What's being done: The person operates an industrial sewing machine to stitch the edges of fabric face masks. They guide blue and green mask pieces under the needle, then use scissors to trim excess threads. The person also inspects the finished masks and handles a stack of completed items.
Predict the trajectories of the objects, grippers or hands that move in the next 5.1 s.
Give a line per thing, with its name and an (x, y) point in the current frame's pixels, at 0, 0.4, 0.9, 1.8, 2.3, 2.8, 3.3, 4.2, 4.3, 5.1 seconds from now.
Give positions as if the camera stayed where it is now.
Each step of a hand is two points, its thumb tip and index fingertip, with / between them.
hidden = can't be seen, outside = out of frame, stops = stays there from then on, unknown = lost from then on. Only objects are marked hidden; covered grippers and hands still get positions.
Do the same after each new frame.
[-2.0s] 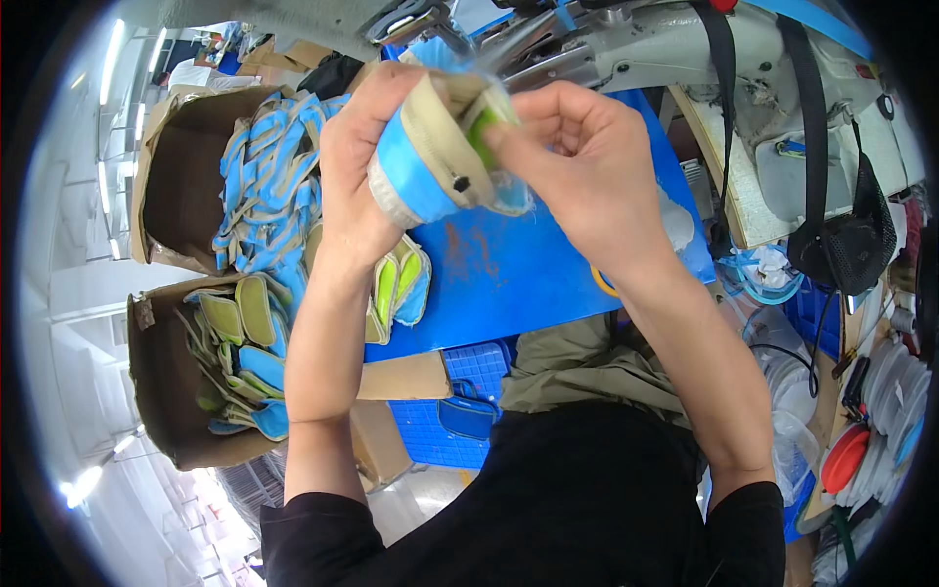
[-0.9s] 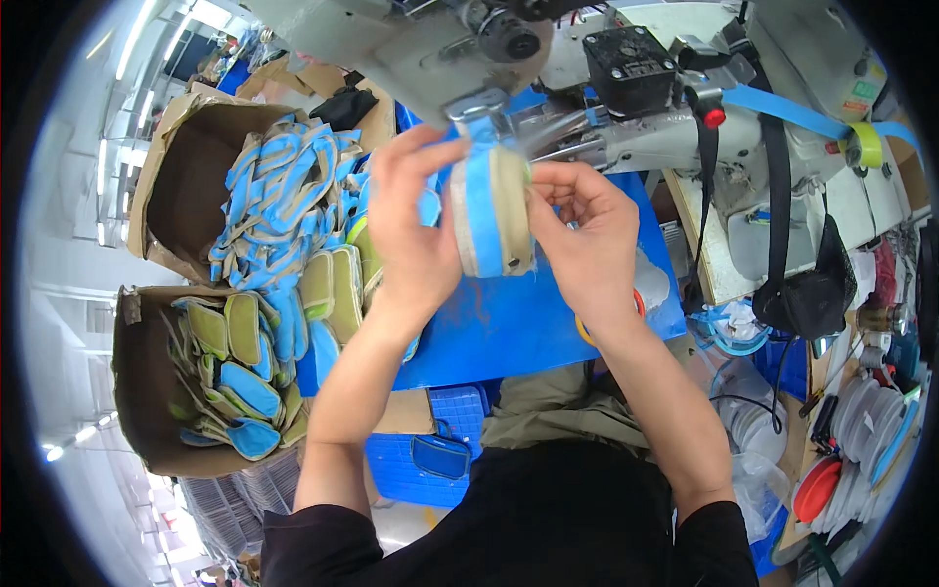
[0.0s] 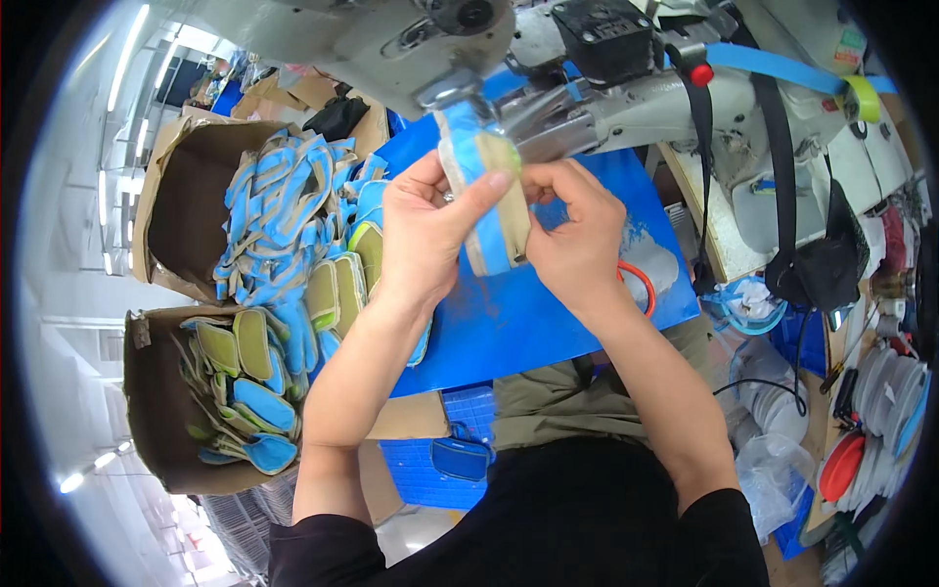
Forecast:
blue and olive fabric pouch: (483, 191) (493, 207) (499, 213) (494, 228) (498, 226) (500, 213) (485, 183) (484, 189) (480, 175) (479, 175)
left hand: (504, 179)/(495, 152) (505, 168)/(490, 135) (515, 173)/(490, 132) (474, 209)/(487, 185) (541, 254)/(543, 241) (539, 230)/(539, 221) (517, 185)/(520, 182) (507, 163)/(509, 152) (505, 184)/(505, 168) (506, 172)/(506, 157)
right hand: (513, 202)/(523, 181) (516, 199)/(521, 178) (518, 194)/(518, 176) (555, 274)/(546, 242) (561, 294)/(556, 279) (564, 285)/(559, 266) (542, 244)/(536, 224) (522, 191)/(517, 172) (521, 191)/(517, 171) (522, 186)/(522, 162)

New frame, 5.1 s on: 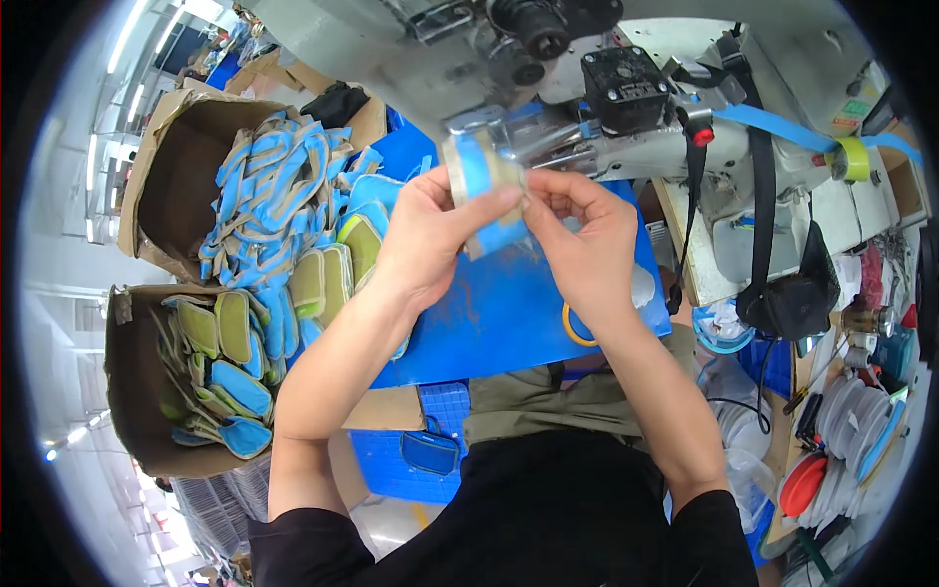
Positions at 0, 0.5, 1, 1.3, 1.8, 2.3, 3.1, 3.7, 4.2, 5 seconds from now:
blue and olive fabric pouch: (486, 191) (481, 187) (493, 193) (493, 198) (499, 208) (489, 208) (499, 205) (500, 202) (498, 204) (489, 212)
left hand: (513, 192)/(513, 177) (502, 197)/(500, 172) (520, 195)/(510, 165) (517, 183)/(509, 160) (521, 177)/(507, 155) (482, 178)/(490, 163) (507, 169)/(498, 154) (514, 167)/(498, 143) (518, 172)/(507, 150) (492, 193)/(507, 196)
right hand: (524, 205)/(527, 182) (521, 217)/(529, 195) (527, 220)/(531, 201) (524, 213)/(526, 186) (528, 220)/(526, 188) (518, 220)/(514, 193) (532, 233)/(526, 207) (535, 226)/(530, 197) (533, 230)/(529, 202) (521, 229)/(525, 195)

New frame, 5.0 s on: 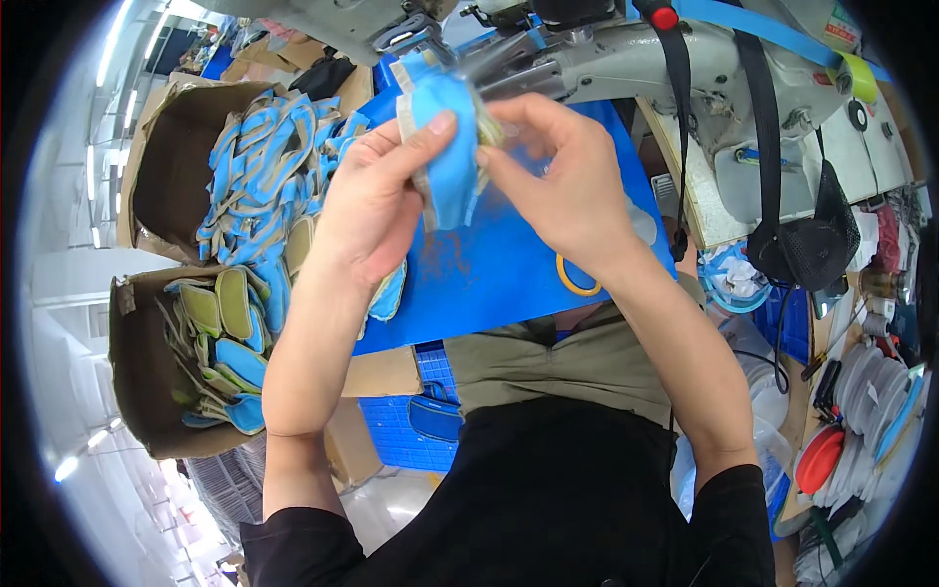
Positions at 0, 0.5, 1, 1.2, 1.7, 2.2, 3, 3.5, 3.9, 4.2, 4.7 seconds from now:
blue and olive fabric pouch: (445, 139) (446, 127) (440, 128) (440, 131) (445, 124) (439, 118) (442, 126) (443, 125) (443, 125) (441, 120) (456, 124)
left hand: (440, 116)/(462, 122) (468, 126)/(481, 129) (453, 128)/(464, 112) (455, 133)/(464, 116) (472, 146)/(470, 126) (460, 133)/(456, 112) (451, 141)/(457, 121) (462, 152)/(452, 116) (464, 151)/(461, 122) (449, 134)/(450, 107) (477, 121)/(473, 102)
right hand: (483, 156)/(485, 121) (496, 158)/(492, 128) (485, 143)/(481, 113) (487, 146)/(480, 115) (490, 147)/(486, 125) (483, 132)/(482, 117) (485, 132)/(480, 112) (480, 141)/(475, 115) (472, 151)/(474, 119) (468, 156)/(478, 127) (481, 157)/(488, 130)

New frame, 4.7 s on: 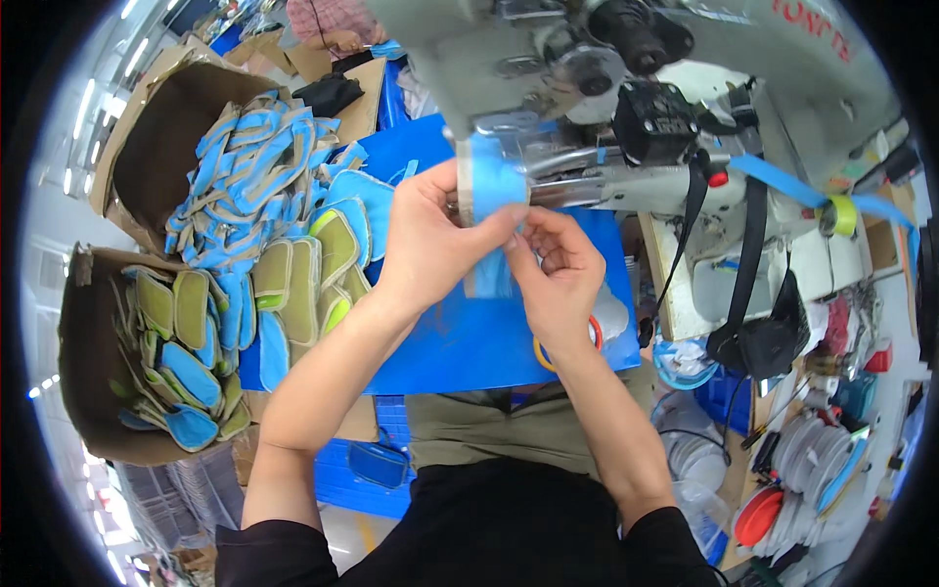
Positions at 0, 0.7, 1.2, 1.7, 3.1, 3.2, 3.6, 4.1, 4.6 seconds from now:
blue and olive fabric pouch: (491, 203) (501, 233) (511, 236) (511, 238) (487, 166) (484, 170) (499, 170) (452, 222) (438, 262)
left hand: (517, 207)/(516, 187) (528, 195)/(510, 155) (529, 186)/(503, 142) (526, 192)/(501, 143) (530, 188)/(505, 155) (520, 185)/(504, 165) (488, 142)/(498, 168) (433, 228)/(455, 221) (426, 258)/(443, 249)
right hand: (505, 238)/(516, 213) (517, 246)/(524, 221) (601, 214)/(590, 201) (543, 236)/(544, 216) (875, 210)/(878, 173) unknown

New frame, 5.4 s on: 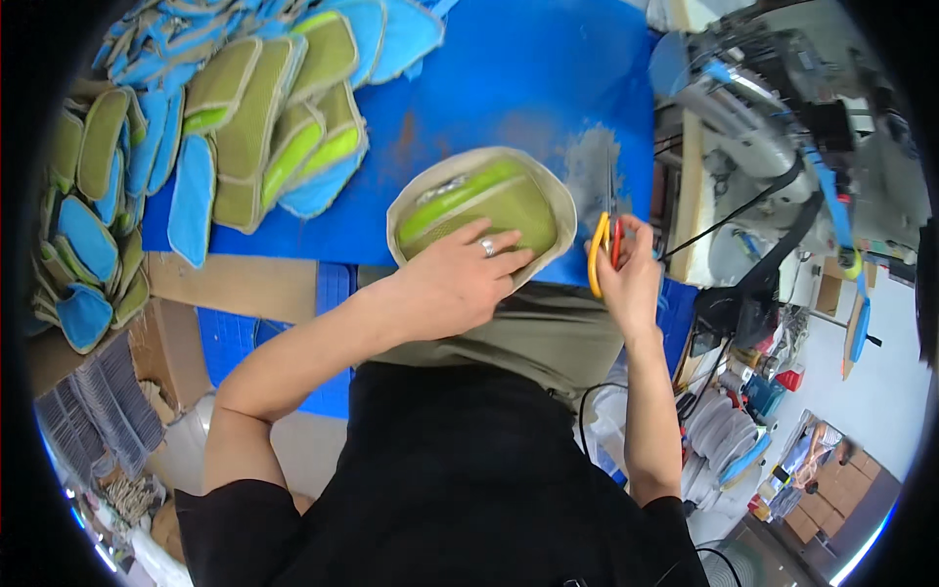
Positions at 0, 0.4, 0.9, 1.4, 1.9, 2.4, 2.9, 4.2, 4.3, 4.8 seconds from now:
blue and olive fabric pouch: (481, 214) (480, 244) (470, 242) (478, 252) (516, 281) (525, 382) (510, 420) (528, 334) (529, 321) (510, 360)
scissors with yellow and red handles: (609, 223) (588, 209) stops
left hand: (490, 301)/(502, 281) (417, 272)/(397, 244) (387, 257)/(385, 223) (383, 260)/(385, 224) (472, 282)/(475, 229) (471, 344)/(496, 330) (454, 382)/(477, 367) (438, 283)/(488, 262) (479, 321)/(500, 272) (489, 342)/(504, 324)
right hand: (597, 250)/(625, 222) (591, 233)/(604, 207) (554, 210)/(557, 186) (587, 223)/(590, 194) (568, 291)/(564, 244) (558, 372)/(588, 361) (520, 405)/(558, 401) (576, 304)/(599, 278) (565, 303)/(589, 278) (546, 338)/(552, 341)

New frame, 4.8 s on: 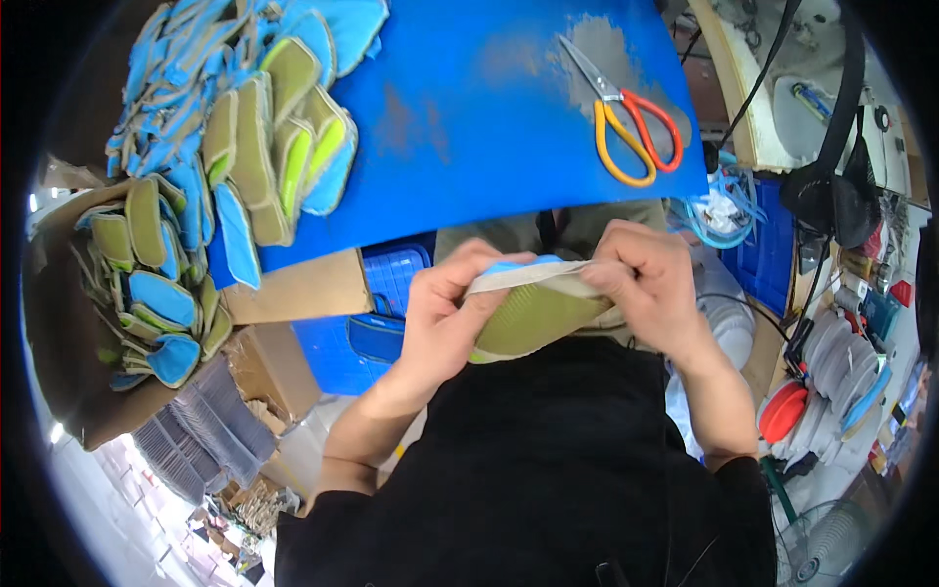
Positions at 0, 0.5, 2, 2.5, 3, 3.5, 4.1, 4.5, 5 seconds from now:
blue and olive fabric pouch: (536, 305) (538, 308) (557, 330) (548, 326) (535, 319) (541, 307) (530, 297) (503, 88) hidden
left hand: (509, 289)/(527, 264) (502, 296)/(547, 271) (514, 321)/(564, 309) (537, 288)/(572, 305) (443, 256)/(498, 278) (455, 242)/(489, 280) (454, 298)/(456, 286) (407, 34)/(388, 31) unknown
right hand: (579, 270)/(595, 273) (574, 227)/(595, 255) (570, 279)/(588, 297) (588, 250)/(588, 267) (566, 248)/(545, 303) (591, 238)/(539, 291) (568, 263)/(575, 291) (632, 196)/(638, 134) (634, 203)/(635, 167)

